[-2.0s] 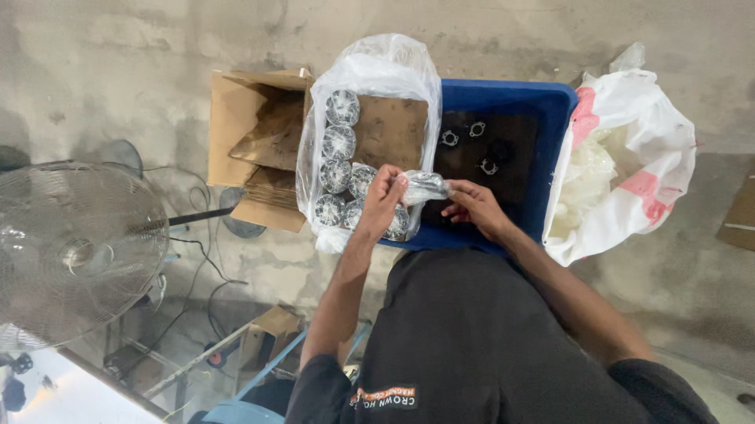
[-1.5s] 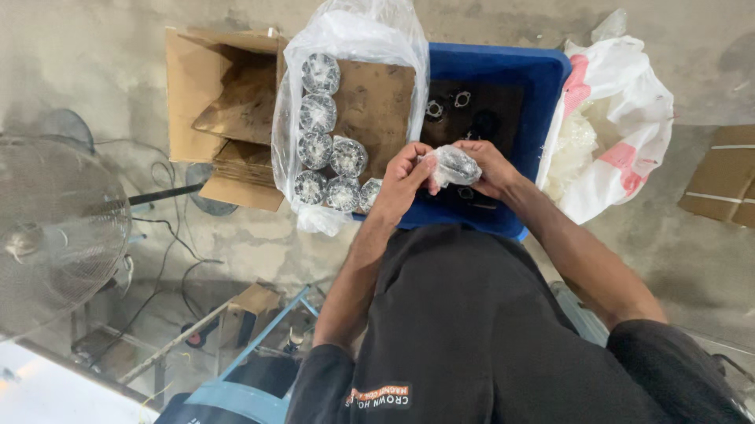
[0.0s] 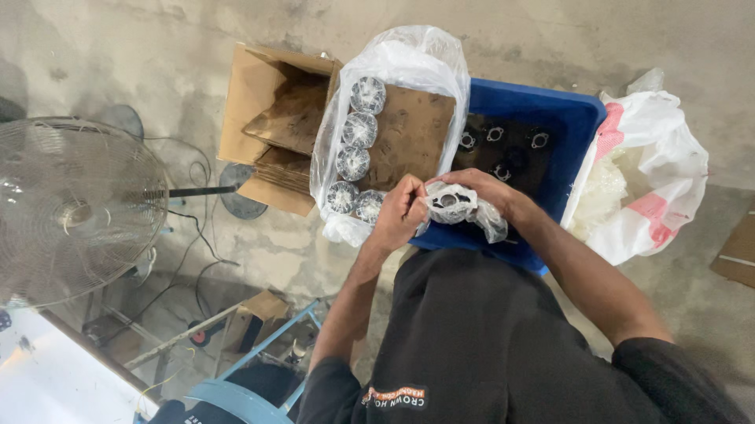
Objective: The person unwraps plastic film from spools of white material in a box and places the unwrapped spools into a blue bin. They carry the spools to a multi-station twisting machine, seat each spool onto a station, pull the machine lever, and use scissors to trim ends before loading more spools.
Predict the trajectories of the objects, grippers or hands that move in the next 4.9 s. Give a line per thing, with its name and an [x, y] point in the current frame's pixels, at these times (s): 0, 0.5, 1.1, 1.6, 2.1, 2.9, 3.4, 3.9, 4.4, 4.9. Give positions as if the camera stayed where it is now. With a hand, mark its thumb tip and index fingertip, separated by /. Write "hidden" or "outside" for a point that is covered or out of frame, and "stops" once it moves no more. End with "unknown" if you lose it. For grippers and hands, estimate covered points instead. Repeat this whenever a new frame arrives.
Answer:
black round stator core: [451, 203] [470, 211] hidden hidden hidden hidden hidden hidden hidden hidden
black round stator core: [368, 94] [368, 94] [371, 95] [403, 123] [490, 181] hidden hidden hidden hidden hidden
crumpled clear plastic wrappers: [491, 221] [516, 243] [518, 221] [497, 219] [505, 224] [506, 208] hidden hidden hidden hidden
left hand: [423, 199]/[419, 199] [460, 212]/[455, 205] [368, 92]/[368, 90] [386, 107]/[383, 109] [471, 183]/[472, 192] [495, 221]/[492, 187] [497, 259]/[495, 249] [470, 215]/[475, 188] [464, 193]/[464, 193] [491, 194]/[482, 197]
right hand: [448, 176]/[436, 189] [483, 208]/[481, 211] [509, 189]/[513, 192] [483, 176]/[481, 160] [510, 171]/[480, 185] [514, 159]/[509, 174] [610, 239]/[631, 233] [506, 189]/[503, 180] [498, 208]/[499, 212] [518, 139]/[518, 147]

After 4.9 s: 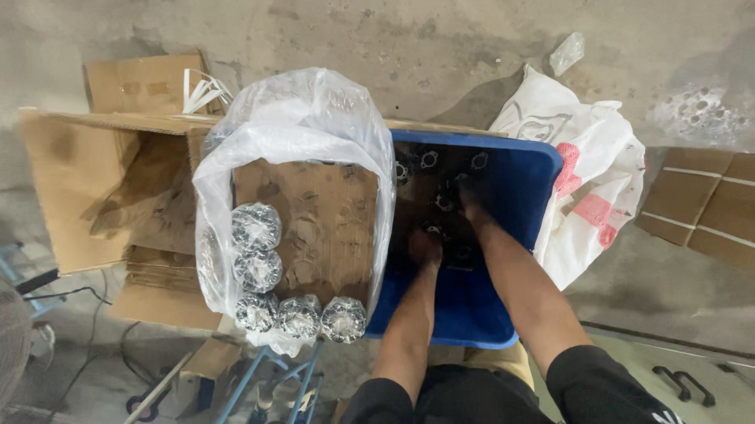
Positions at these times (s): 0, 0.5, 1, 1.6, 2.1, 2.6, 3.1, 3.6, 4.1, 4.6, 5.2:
bunch of black stator cores: hidden [450, 196] [439, 214] [487, 252] [512, 423] outside outside outside outside outside hidden
bunch of black stator cores: hidden hidden hidden [414, 250] [397, 227] [494, 271] outside outside outside stops
left hand: [435, 220]/[426, 222] [440, 244]/[430, 239] [443, 246]/[442, 235] [424, 252]/[416, 244] [411, 229]/[400, 217] [493, 298]/[496, 277] outside outside outside outside outside
right hand: [455, 162]/[455, 165] [428, 187]/[440, 180] [424, 207]/[430, 188] [498, 254]/[499, 241] [518, 418]/[518, 408] outside outside outside outside outside outside

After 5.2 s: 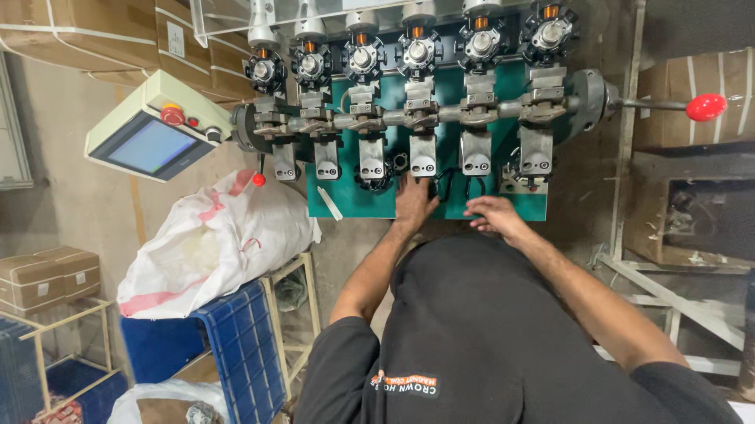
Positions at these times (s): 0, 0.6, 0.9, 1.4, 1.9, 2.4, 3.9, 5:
black round stator core: hidden [419, 187] [419, 187] [426, 188] [434, 189] [434, 168] stops
left hand: [442, 197]/[428, 167] [448, 139]/[495, 145] [465, 135]/[508, 145] [425, 196]/[435, 168] [427, 163]/[423, 165] [422, 138]/[456, 144] [385, 145]/[416, 152] [335, 175]/[341, 163]
right hand: [469, 204]/[465, 204] [473, 179]/[470, 183] [475, 184]/[470, 187] [482, 208]/[477, 208] [434, 195]/[436, 198] [439, 182]/[435, 182] [400, 193]/[403, 187] [361, 187]/[365, 186]

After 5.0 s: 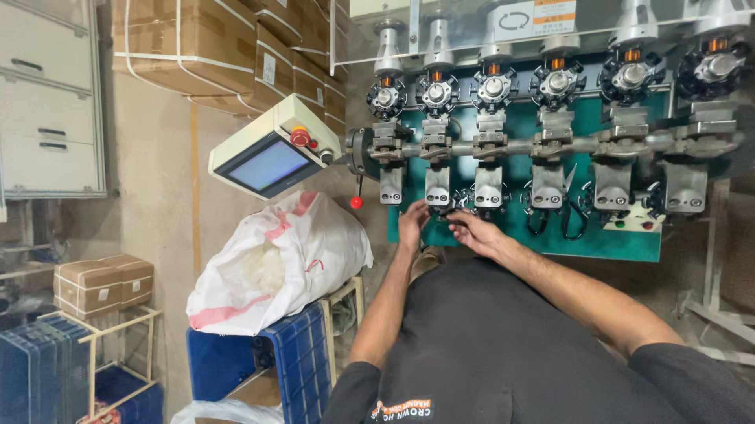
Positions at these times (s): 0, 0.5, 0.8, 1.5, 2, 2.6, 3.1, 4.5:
black round stator core: hidden hidden hidden hidden hidden hidden [461, 228] [454, 243]
left hand: [424, 200]/[426, 189] [437, 173]/[469, 181] [470, 194]/[467, 176] [479, 242]/[465, 200] [474, 232]/[464, 199] [477, 219]/[465, 217] [479, 215]/[462, 214] [461, 215]/[459, 204]
right hand: [447, 214]/[450, 213] [449, 220]/[450, 217] [493, 252]/[489, 250] [486, 206]/[483, 194] [492, 206]/[498, 198] [482, 225]/[479, 218] [483, 212]/[477, 213] [481, 207]/[485, 211]

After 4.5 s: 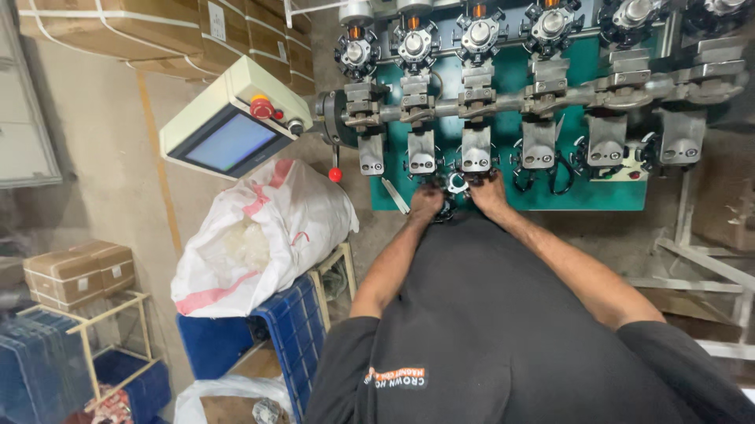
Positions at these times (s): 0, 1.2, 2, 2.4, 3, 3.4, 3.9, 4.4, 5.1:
black round stator core: [441, 208] [382, 167] [378, 164] [378, 164] hidden hidden hidden hidden hidden
short lever with red knob: [335, 174] [335, 174] [335, 174] [322, 145] [326, 159] [338, 173] stops
left hand: [446, 176]/[443, 165] [366, 148]/[401, 139] [348, 153]/[371, 146] [327, 125]/[328, 129] [315, 148]/[323, 140] [315, 150]/[327, 145] [455, 172]/[453, 178] [412, 155]/[421, 141] [421, 179]/[425, 175]
right hand: [467, 167]/[471, 169] [394, 172]/[396, 170] [594, 120]/[589, 110] outside [720, 117]/[731, 119] [705, 69]/[725, 57] [609, 178]/[632, 154] [598, 169]/[627, 162] [446, 168]/[453, 157]

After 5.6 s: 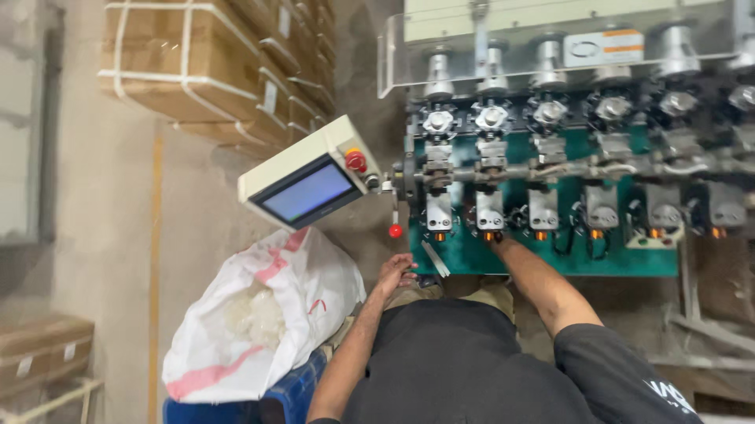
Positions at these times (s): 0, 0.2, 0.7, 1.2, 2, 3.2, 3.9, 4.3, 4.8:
roll of white tape: hidden [433, 261] [473, 299] [469, 292] [470, 298] [457, 292] [460, 299] [467, 303] [456, 299]
left hand: [412, 254]/[415, 250] [426, 247]/[432, 243] [483, 293]/[482, 294] [473, 237]/[467, 224] [472, 248]/[465, 240] [465, 239]/[451, 233] [456, 252]/[446, 247] [464, 244]/[451, 232] [448, 240]/[442, 238]
right hand: [451, 202]/[456, 198] [441, 254]/[441, 253] [470, 290]/[479, 283] [475, 265]/[472, 267] [466, 269]/[466, 272] [459, 266]/[462, 270] [455, 273]/[456, 275] [469, 278]/[464, 273] [455, 271]/[452, 275]

